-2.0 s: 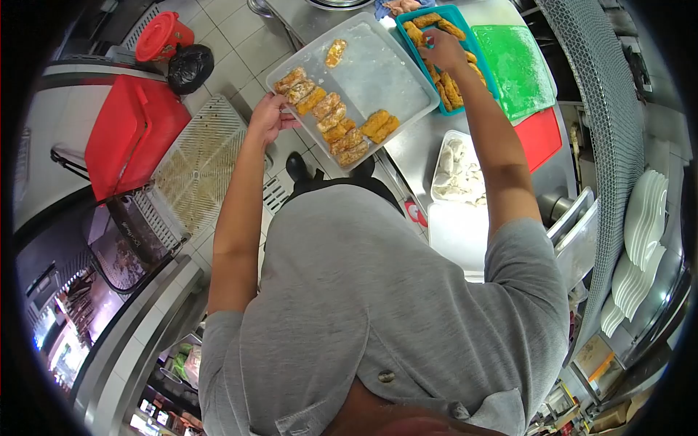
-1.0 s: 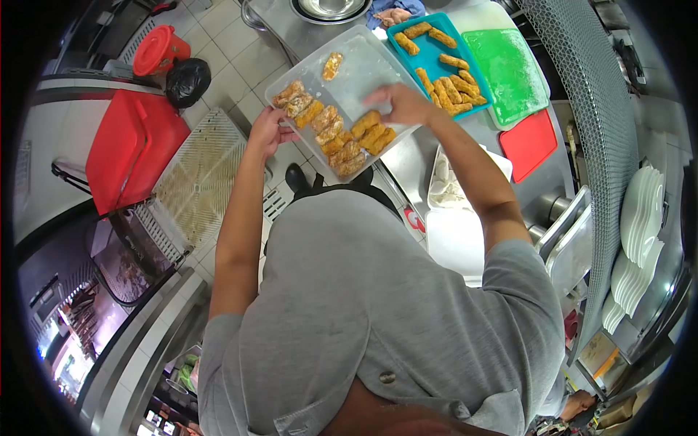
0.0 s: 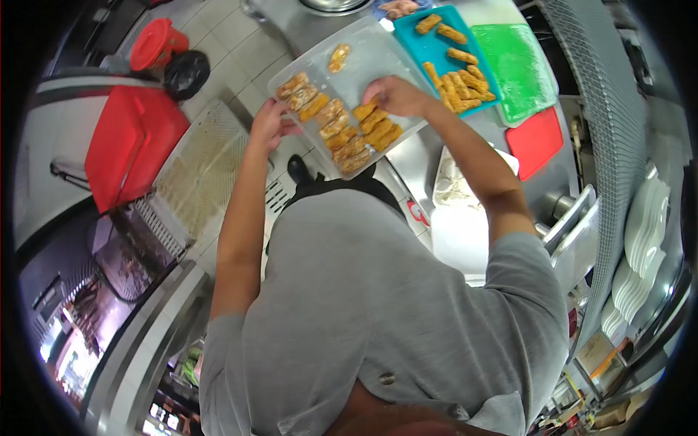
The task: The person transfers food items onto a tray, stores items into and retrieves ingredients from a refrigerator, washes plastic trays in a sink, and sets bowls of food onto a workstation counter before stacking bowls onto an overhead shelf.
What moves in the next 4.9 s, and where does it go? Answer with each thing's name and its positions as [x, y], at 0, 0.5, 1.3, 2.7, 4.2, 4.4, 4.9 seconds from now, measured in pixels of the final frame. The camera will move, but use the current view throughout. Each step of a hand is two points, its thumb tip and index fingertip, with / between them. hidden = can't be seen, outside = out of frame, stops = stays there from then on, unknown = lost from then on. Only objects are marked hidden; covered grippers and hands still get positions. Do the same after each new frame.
frost-covered yellow roll: [339, 58] [339, 58] [339, 58] [339, 58] [332, 75] stops
yellow bean curd roll: [428, 23] [424, 28] [355, 95] stops
yellow bean curd roll: [452, 33] [449, 37] [446, 43] [344, 86] stops
right hand: [380, 105]/[367, 102] [431, 28]/[425, 20] [458, 47]/[451, 37] [437, 62]/[437, 57] [350, 70]/[340, 60] [416, 54]/[415, 42] [465, 66]/[461, 57]

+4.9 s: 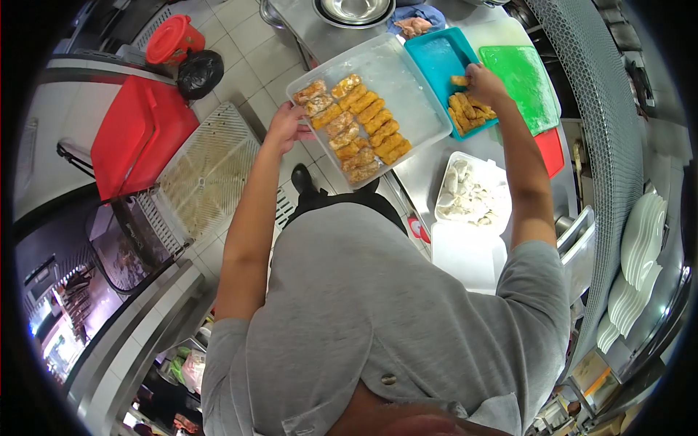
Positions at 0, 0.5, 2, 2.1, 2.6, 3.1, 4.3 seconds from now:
yellow bean curd roll: [460, 81] [350, 68] [337, 72] stops
yellow bean curd roll: hidden hidden [457, 109] [456, 109] [417, 124] [433, 124] [433, 124]
right hand: [473, 86]/[469, 77] [361, 71]/[353, 61] [464, 111]/[462, 103] [463, 113]/[461, 106] [424, 125]/[417, 119] [450, 119]/[455, 109] [476, 131]/[475, 125]

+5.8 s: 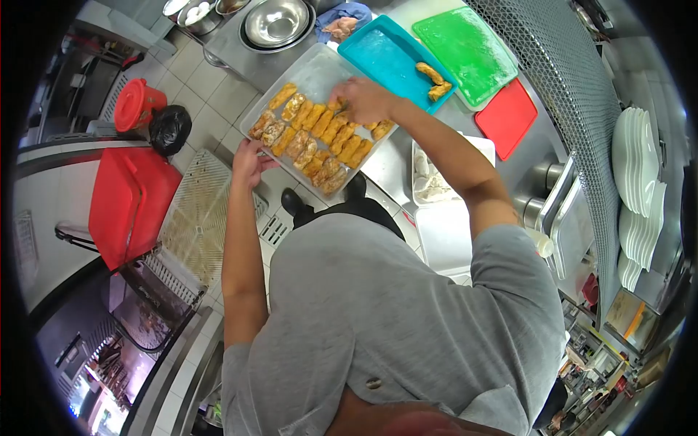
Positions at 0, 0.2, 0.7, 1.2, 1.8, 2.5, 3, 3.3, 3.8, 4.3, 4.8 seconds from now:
clear plastic food container: [321, 120] [320, 120] [323, 122] [321, 121] [321, 121] [323, 122] [318, 123] [318, 124] [307, 125] [295, 137] [305, 135]
green plastic lid: [466, 57] [466, 57] [466, 57] [466, 57] [466, 57] [466, 57] [469, 59] [477, 56] [384, 90] [295, 128] [305, 130]
yellow bean curd roll: [336, 105] [341, 97] [349, 96] [349, 96] [349, 96] [349, 96] [349, 96] [349, 96] [349, 96] hidden hidden
yellow bean curd roll: [430, 73] [430, 73] [421, 68] [336, 81] [338, 94] [338, 94] [338, 94] [338, 94] [338, 94] hidden hidden
yellow bean curd roll: [440, 90] [440, 90] [440, 90] [440, 90] [431, 93] [321, 88] [321, 88] [321, 88] [321, 88] hidden hidden
left hand: [262, 140]/[263, 136] [262, 141]/[263, 136] [263, 140]/[263, 135] [263, 139]/[264, 134] [262, 139]/[261, 133] [262, 141]/[263, 135] [263, 140]/[262, 133] [259, 137]/[259, 133] [245, 129]/[252, 118] [225, 120]/[253, 123] [243, 126]/[258, 126]
right hand: [354, 113]/[339, 102] [362, 122]/[343, 111] [431, 79]/[432, 73] [347, 84]/[345, 76] [442, 93]/[443, 86] [405, 66]/[416, 63] [480, 106]/[479, 106] [496, 106]/[497, 106] [419, 161]/[417, 160] [332, 199]/[332, 193] [334, 194]/[330, 202]

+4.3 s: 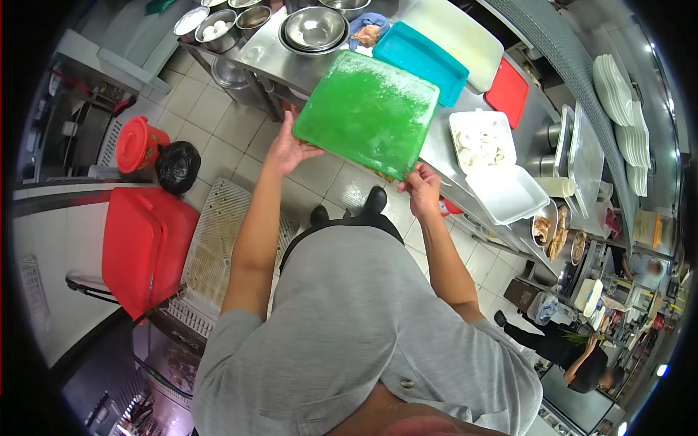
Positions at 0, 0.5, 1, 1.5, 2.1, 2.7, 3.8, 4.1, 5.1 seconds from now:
clear plastic food container: [365, 122] [370, 122] [372, 121] [355, 138] [237, 286] [316, 398] [322, 425] [359, 433] [484, 400]
green plastic lid: [366, 113] [374, 116] [377, 115] [343, 139] [235, 311] [326, 421] outside outside [488, 414]
left hand: [290, 113]/[313, 118] [306, 120]/[315, 123] [313, 120]/[320, 120] [303, 168]/[312, 154] [295, 365]/[265, 345] [377, 407]/[357, 405] [374, 416]/[361, 415] [406, 414]/[394, 414] [505, 369]/[502, 369]
right hand: [408, 172]/[406, 168] [404, 170]/[402, 179] [406, 168]/[412, 180] [413, 179]/[406, 173] [203, 161]/[201, 173] [243, 408]/[248, 391] outside outside [453, 421]/[451, 405]

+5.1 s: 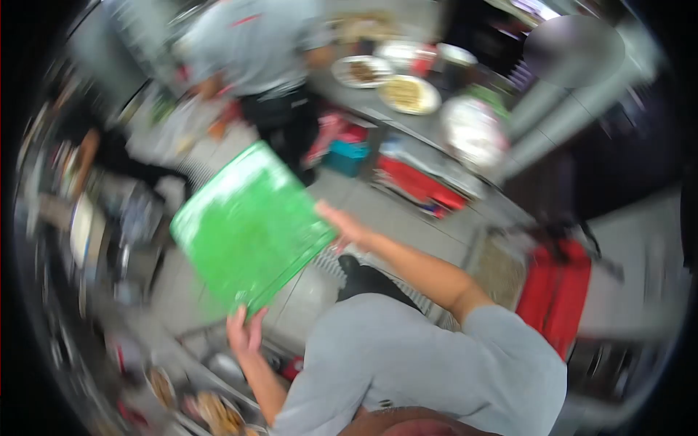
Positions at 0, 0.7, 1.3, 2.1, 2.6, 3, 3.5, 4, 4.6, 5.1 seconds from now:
clear plastic food container: [254, 232] [169, 203] [138, 127] [136, 127] [145, 99] [137, 90] [115, 104] [98, 124] [88, 133] [84, 129]
green plastic lid: [252, 227] [167, 201] [137, 125] [135, 125] [144, 98] [136, 90] [114, 104] [97, 124] [87, 133] [84, 128]
left hand: [241, 307]/[238, 293] [169, 245]/[170, 238] [122, 163]/[128, 159] [126, 154]/[130, 149] [135, 117]/[138, 115] [131, 103]/[132, 105] [113, 114]/[114, 116] [96, 126]/[96, 131] [85, 137]/[86, 140] [78, 140]/[80, 139]
right hand: [321, 206]/[315, 222] [198, 168]/[218, 177] [150, 113]/[168, 117] [154, 108]/[157, 118] [163, 82]/[166, 90] [154, 73]/[156, 80] [127, 86]/[130, 91] [108, 107]/[112, 112] [83, 127]/[88, 130] [93, 110]/[96, 106]

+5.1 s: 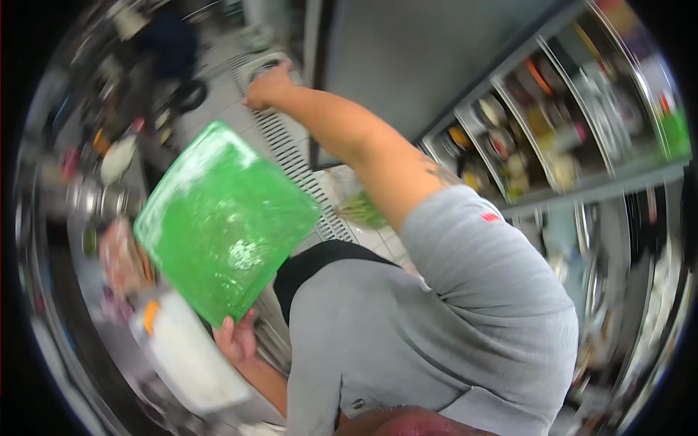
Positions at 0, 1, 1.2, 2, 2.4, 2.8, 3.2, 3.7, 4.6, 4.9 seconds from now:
clear plastic food container: [227, 228] [376, 148] [432, 155] [486, 155] outside outside outside outside hidden hidden
green plastic lid: [225, 222] [380, 144] [436, 151] [489, 151] outside outside outside outside hidden hidden
steel freezer door: hidden [431, 35] [431, 35] outside outside outside outside outside [432, 53] [441, 57]
glass refrigerator door: [420, 65] [420, 65] [420, 65] [420, 65] [420, 65] [420, 65] [420, 65] [420, 65] [548, 179] [538, 185]
left hand: [226, 319]/[217, 295] [289, 177]/[308, 158] [352, 112]/[362, 107] outside outside outside [203, 0]/outside outside [449, 34]/[452, 29] [489, 45]/[482, 38]
right hand: [247, 102]/[262, 88] [411, 218]/[407, 192] [449, 235]/[452, 209] [492, 245]/[498, 217] [501, 59]/[486, 45] outside outside outside [520, 284]/[534, 293] [512, 284]/[525, 299]

